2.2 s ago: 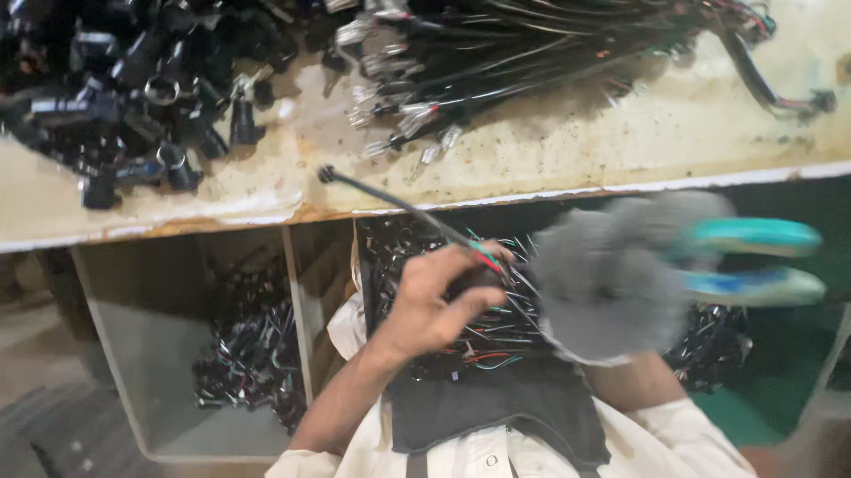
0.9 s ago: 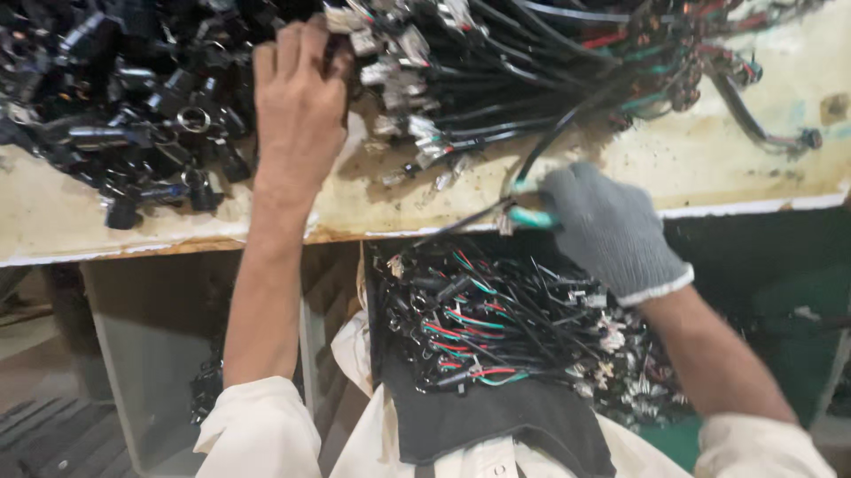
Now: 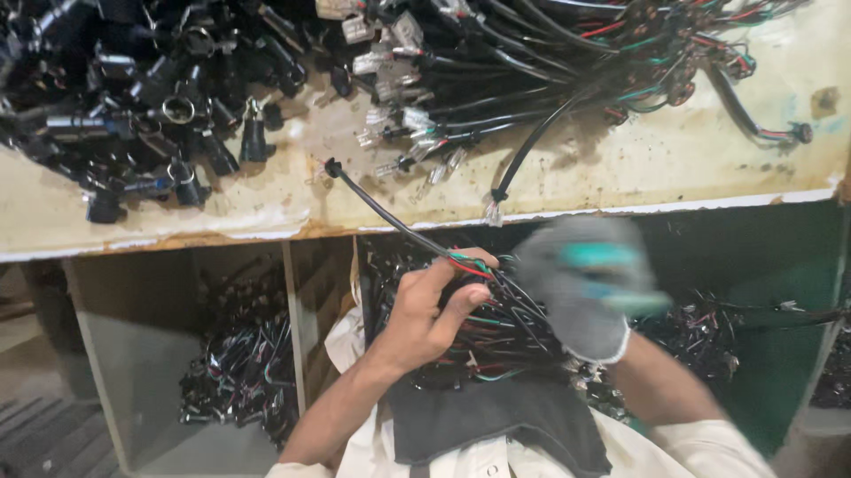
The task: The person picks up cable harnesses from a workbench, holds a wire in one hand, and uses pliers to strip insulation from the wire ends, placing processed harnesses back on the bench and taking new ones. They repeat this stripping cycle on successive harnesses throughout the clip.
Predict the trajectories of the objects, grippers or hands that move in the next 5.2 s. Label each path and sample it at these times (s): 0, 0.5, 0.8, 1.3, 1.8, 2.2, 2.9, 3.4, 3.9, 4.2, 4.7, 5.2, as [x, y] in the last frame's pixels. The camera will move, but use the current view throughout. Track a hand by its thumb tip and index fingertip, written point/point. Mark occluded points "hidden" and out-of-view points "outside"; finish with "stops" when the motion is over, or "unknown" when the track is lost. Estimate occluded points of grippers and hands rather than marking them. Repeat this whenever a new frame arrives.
teal-handled pliers: [592, 275] [643, 216] [638, 142] [557, 185] [661, 193] [490, 347] [624, 177] [586, 154] [643, 195] [554, 198] [558, 186] [605, 180]
black cable harness: [406, 231] [416, 248] hidden hidden hidden hidden hidden hidden hidden hidden hidden hidden
black cable harness: hidden hidden hidden [491, 128] [513, 122] [452, 202] [457, 196] [538, 325] stops
black cable harness: hidden hidden hidden hidden hidden hidden hidden [503, 154] [503, 154] [490, 152] [487, 145] [510, 149]
black ignition lock barrel: hidden hidden hidden hidden [362, 215] [453, 282] [458, 296] [439, 333] [447, 345] stops
left hand: [481, 293]/[484, 264] [493, 324]/[505, 261] [451, 300]/[453, 256] [336, 86]/[330, 24] [371, 234]/[370, 180] [479, 287]/[491, 259] [472, 324]/[474, 274] [464, 380]/[476, 335] [342, 103]/[332, 49] [347, 161]/[338, 112] [336, 141]/[328, 95] [386, 221]/[344, 185]
right hand: [551, 275]/[549, 270] [608, 218]/[620, 183] [650, 165]/[660, 142] [550, 192]/[563, 156] [584, 211]/[601, 194] [494, 308]/[486, 294] [538, 201]/[557, 199] [589, 174]/[607, 145] [602, 181]/[622, 174] [540, 197]/[566, 184] [551, 188]/[575, 155] [568, 186]/[584, 173]

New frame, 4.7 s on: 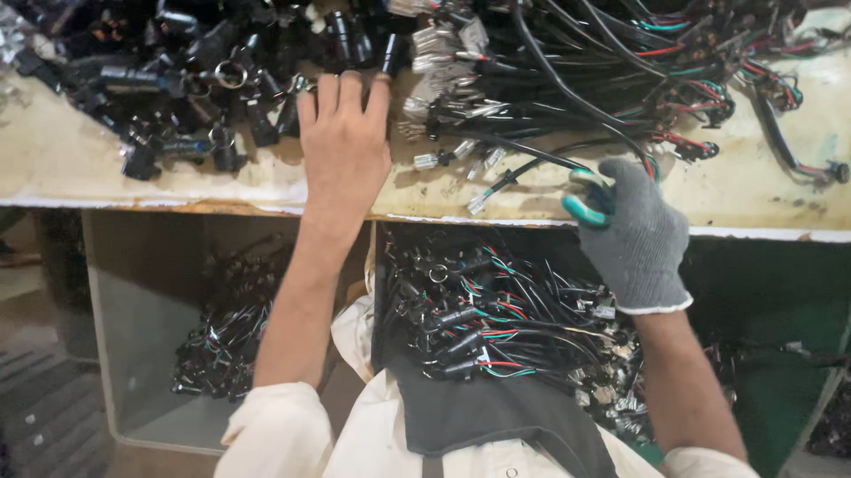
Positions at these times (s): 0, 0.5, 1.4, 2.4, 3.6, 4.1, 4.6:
teal-handled pliers: [589, 199] [639, 199] [579, 269] [625, 190] [593, 298] [812, 341] [700, 204]
black cable harness: [525, 150] [548, 156] [481, 186] [548, 334] hidden hidden hidden
black cable harness: hidden hidden hidden hidden [581, 163] [539, 194] [587, 310]
black ignition lock barrel: hidden [372, 202] [492, 286] [458, 341] hidden hidden hidden
black ignition lock barrel: hidden hidden hidden hidden [513, 284] [507, 301] [478, 281]
left hand: [376, 129]/[376, 82] [421, 212]/[386, 172] [509, 304]/[511, 261] [385, 84]/[386, 33] [533, 288]/[542, 264] [520, 306]/[530, 286] [489, 322]/[517, 271]
right hand: [581, 201]/[611, 170] [601, 200]/[619, 188] [532, 277]/[544, 276] [626, 194]/[645, 183] [546, 305]/[544, 291] [649, 323]/[658, 325] [678, 192]/[690, 185]

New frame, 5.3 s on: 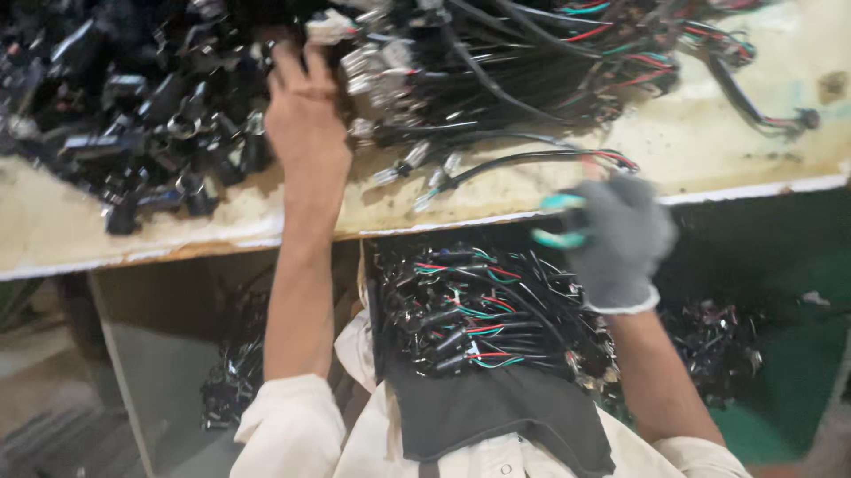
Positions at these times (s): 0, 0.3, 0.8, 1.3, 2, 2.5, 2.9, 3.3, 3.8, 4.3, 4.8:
teal-handled pliers: [564, 222] [630, 176] [603, 125] [547, 180] [556, 277] [542, 348] [591, 287] [633, 269] [735, 247] [720, 257] [646, 244]
black cable harness: [512, 135] [506, 138] [506, 138] [491, 149] [415, 215] [415, 218] [390, 229] [404, 252] [589, 367] [557, 392] [556, 366]
black ignition lock barrel: hidden [292, 104] [453, 263] [476, 289] [479, 303] [477, 304] [464, 295] [474, 314] [489, 288] [501, 310] [473, 344]
left hand: [323, 105]/[306, 47] [303, 123]/[270, 85] [445, 270]/[459, 219] [477, 296]/[491, 267] [478, 258]/[492, 274] [485, 262]/[488, 279] [464, 250]/[474, 272] [486, 270]/[490, 290] [496, 263]/[504, 266] [512, 284]/[524, 279] [498, 303]/[496, 278]
right hand: [574, 202]/[585, 187] [610, 158]/[619, 138] [591, 141]/[617, 117] [546, 182]/[556, 155] [503, 309]/[508, 299] [509, 328]/[501, 316] [532, 294]/[543, 272] [579, 297]/[579, 291] [687, 254]/[674, 261] [654, 296]/[637, 302] [594, 241]/[595, 235]

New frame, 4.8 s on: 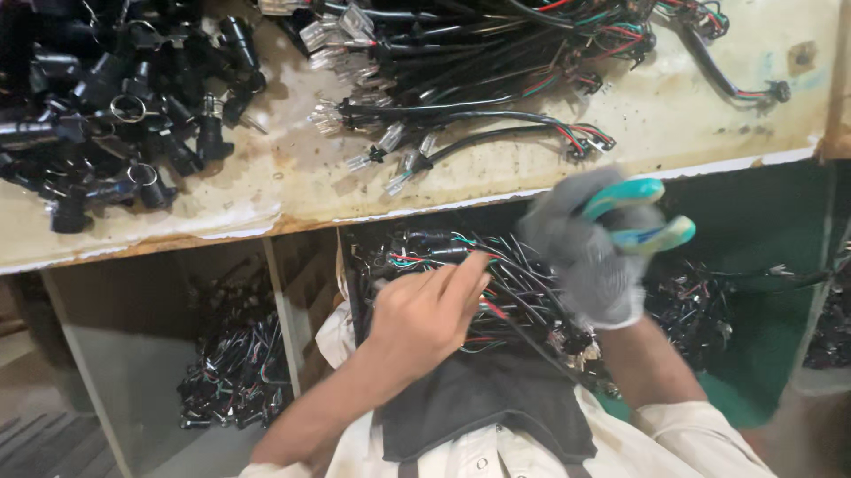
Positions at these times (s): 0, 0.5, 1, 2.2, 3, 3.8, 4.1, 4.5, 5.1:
teal-handled pliers: [625, 219] [545, 157] [625, 170] [470, 99] [586, 150] [526, 144] [518, 281] [651, 263] [653, 206]
black cable harness: [459, 116] [463, 115] [493, 118] [530, 297] hidden hidden hidden hidden hidden
black cable harness: hidden hidden hidden hidden hidden [445, 117] [396, 185] [390, 216] [559, 348]
black ignition lock barrel: [453, 330] [429, 362] hidden hidden hidden hidden hidden hidden hidden
black ignition lock barrel: hidden hidden hidden hidden [259, 100] [460, 248] [453, 261] [449, 279] [456, 274]
left hand: [478, 287]/[475, 261] [340, 168]/[316, 146] [357, 213]/[358, 174] [507, 331]/[527, 278] [278, 122]/[272, 80] [471, 264]/[477, 233] [471, 258]/[477, 231] [473, 285]/[479, 249] [477, 287]/[487, 254]
right hand: [572, 218]/[573, 212] [541, 170]/[560, 142] [542, 194]/[555, 165] [439, 126]/[454, 109] [599, 138]/[601, 107] [523, 161]/[530, 130] [490, 259]/[487, 243] [570, 264]/[572, 270] [591, 228]/[589, 232]

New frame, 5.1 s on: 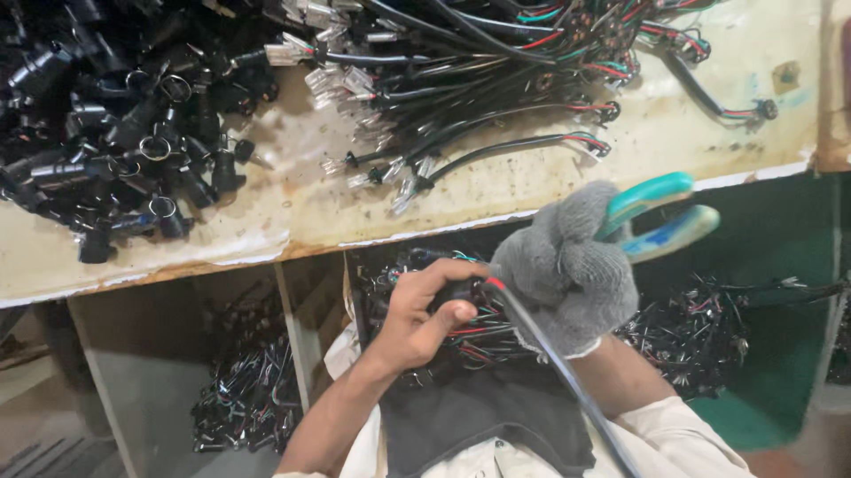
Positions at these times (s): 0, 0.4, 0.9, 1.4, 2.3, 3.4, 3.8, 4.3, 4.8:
teal-handled pliers: [638, 226] [649, 217] [576, 119] [514, 196] [505, 291] [565, 174] [561, 172] [535, 326] [549, 250]
black cable harness: [558, 365] [560, 377] [546, 402] hidden hidden hidden hidden hidden hidden
black cable harness: hidden hidden hidden [462, 144] [382, 210] [514, 325] [514, 325] hidden hidden
black cable harness: [503, 147] [503, 147] [503, 147] [503, 147] [503, 147] [496, 155] [493, 158] [428, 234] [407, 247]
black ignition lock barrel: [459, 293] [463, 301] [450, 333] [437, 366] hidden hidden hidden hidden hidden
black ignition lock barrel: hidden hidden hidden hidden hidden hidden [250, 106] [441, 278] [462, 283]
left hand: [477, 307]/[486, 274] [482, 317]/[486, 281] [434, 395]/[451, 357] [276, 88]/[260, 43] [456, 292]/[463, 263] [396, 320]/[407, 287] [259, 115]/[246, 88] [443, 286]/[455, 248] [473, 293]/[472, 260]
right hand: [580, 248]/[580, 251] [598, 243]/[596, 245] [576, 114]/[587, 98] [534, 197]/[538, 157] [460, 295]/[453, 278] [568, 175]/[578, 150] [577, 184]/[577, 145] [504, 304]/[488, 270] [499, 259]/[499, 248]

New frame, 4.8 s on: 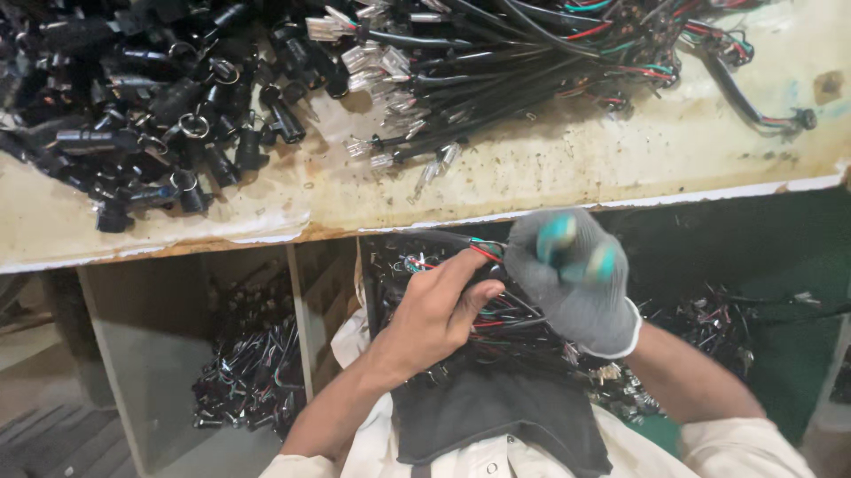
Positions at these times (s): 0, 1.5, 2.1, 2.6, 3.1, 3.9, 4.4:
teal-handled pliers: [576, 248] [658, 149] [559, 199] [556, 177] [570, 178] [655, 207] [542, 295]
black cable harness: [432, 236] [382, 265] hidden hidden hidden hidden hidden
black cable harness: hidden hidden [519, 89] [510, 84] [519, 95] [521, 121] [461, 154]
black ignition lock barrel: hidden hidden hidden hidden hidden [459, 258] [472, 283]
left hand: [494, 286]/[495, 253] [476, 311]/[498, 253] [316, 134]/[274, 80] [383, 183]/[380, 155] [350, 125]/[314, 76] [473, 269]/[489, 230] [491, 295]/[494, 255]
right hand: [523, 254]/[524, 243] [602, 138]/[621, 96] [557, 186]/[562, 168] [549, 184]/[564, 153] [559, 183]/[581, 151] [586, 224]/[597, 215] [501, 297]/[502, 287]

